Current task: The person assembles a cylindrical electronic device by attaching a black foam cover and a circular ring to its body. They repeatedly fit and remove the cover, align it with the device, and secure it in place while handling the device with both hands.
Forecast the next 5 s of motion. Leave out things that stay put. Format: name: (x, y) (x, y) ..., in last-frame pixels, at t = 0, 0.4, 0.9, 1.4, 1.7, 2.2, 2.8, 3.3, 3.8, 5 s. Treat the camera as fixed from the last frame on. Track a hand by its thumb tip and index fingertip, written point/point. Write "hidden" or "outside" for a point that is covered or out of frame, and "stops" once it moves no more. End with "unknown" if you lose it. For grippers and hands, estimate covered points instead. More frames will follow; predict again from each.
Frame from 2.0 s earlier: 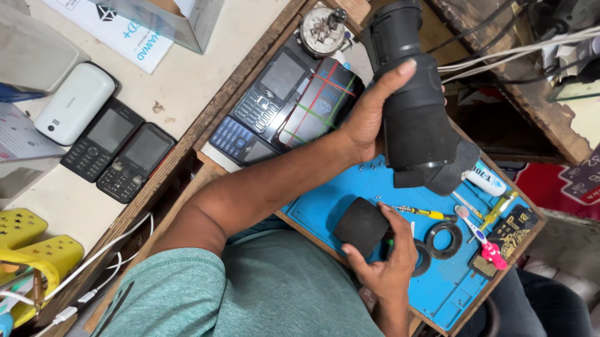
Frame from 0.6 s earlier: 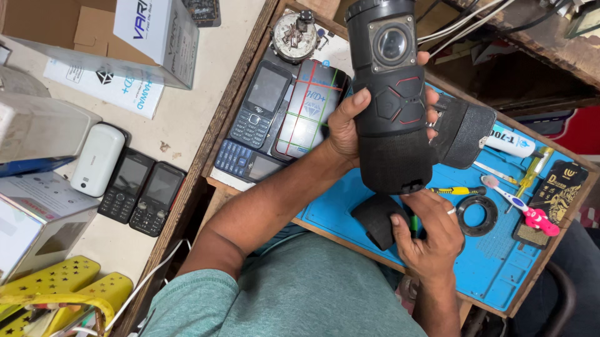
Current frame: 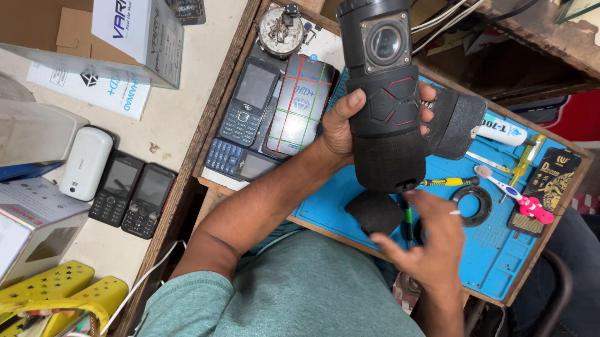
black cylindrical speaker body: (386, 94) (389, 99) (407, 123) (418, 212) (396, 242) (386, 241) (388, 230) (393, 237) (395, 240) (380, 224)
curved black mesh cover: (374, 213) (368, 224) (470, 265) (544, 228) (473, 230) (483, 230) (526, 228) (538, 242) (529, 276) (472, 223)
left hand: (357, 93)/(416, 79) (365, 98)/(417, 87) (394, 120)/(429, 110) (425, 206)/(443, 160) (410, 235)/(426, 191) (409, 236)/(413, 190) (386, 193)/(407, 186) (394, 230)/(409, 183) (388, 264)/(400, 188) (379, 220)/(382, 170)
right hand: (374, 232)/(411, 198) (369, 248)/(391, 202) (488, 276)/(498, 236) (504, 277)/outside (429, 260)/(542, 226) (480, 220)/(515, 201) (544, 292)/(506, 218) (561, 288)/(527, 236) (557, 322)/(521, 248) (441, 259)/(478, 207)

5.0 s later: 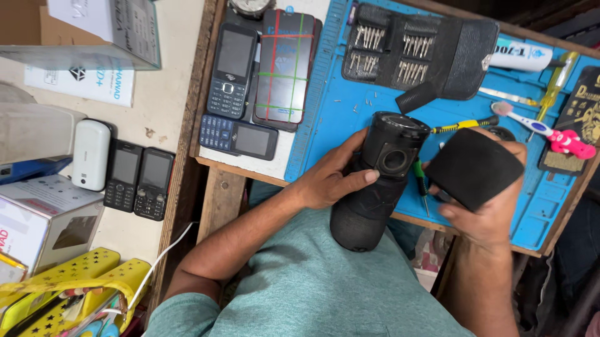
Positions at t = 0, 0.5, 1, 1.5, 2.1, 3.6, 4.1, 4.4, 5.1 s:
black cylindrical speaker body: (378, 183) (362, 189) (346, 206) (345, 207) (364, 189) (366, 180) (380, 186) (387, 173) (383, 176)
curved black mesh cover: (473, 169) (427, 175) (412, 172) (396, 174) (395, 197) (464, 206) (482, 194) (459, 181) (460, 187)
left hand: (375, 178)/(379, 126) (367, 184)/(362, 100) (370, 192)/(392, 128) (361, 183)/(380, 139) (355, 201)/(372, 167) (373, 210)/(369, 118) (391, 221)/(390, 130) (399, 208)/(375, 119) (402, 208)/(374, 123)
right hand: (441, 210)/(482, 154) (404, 189)/(440, 157) (389, 186)/(427, 164) (398, 174)/(434, 151) (409, 177)/(433, 171) (437, 171)/(466, 170) (472, 227)/(502, 162) (426, 232)/(497, 175) (435, 180)/(484, 167)

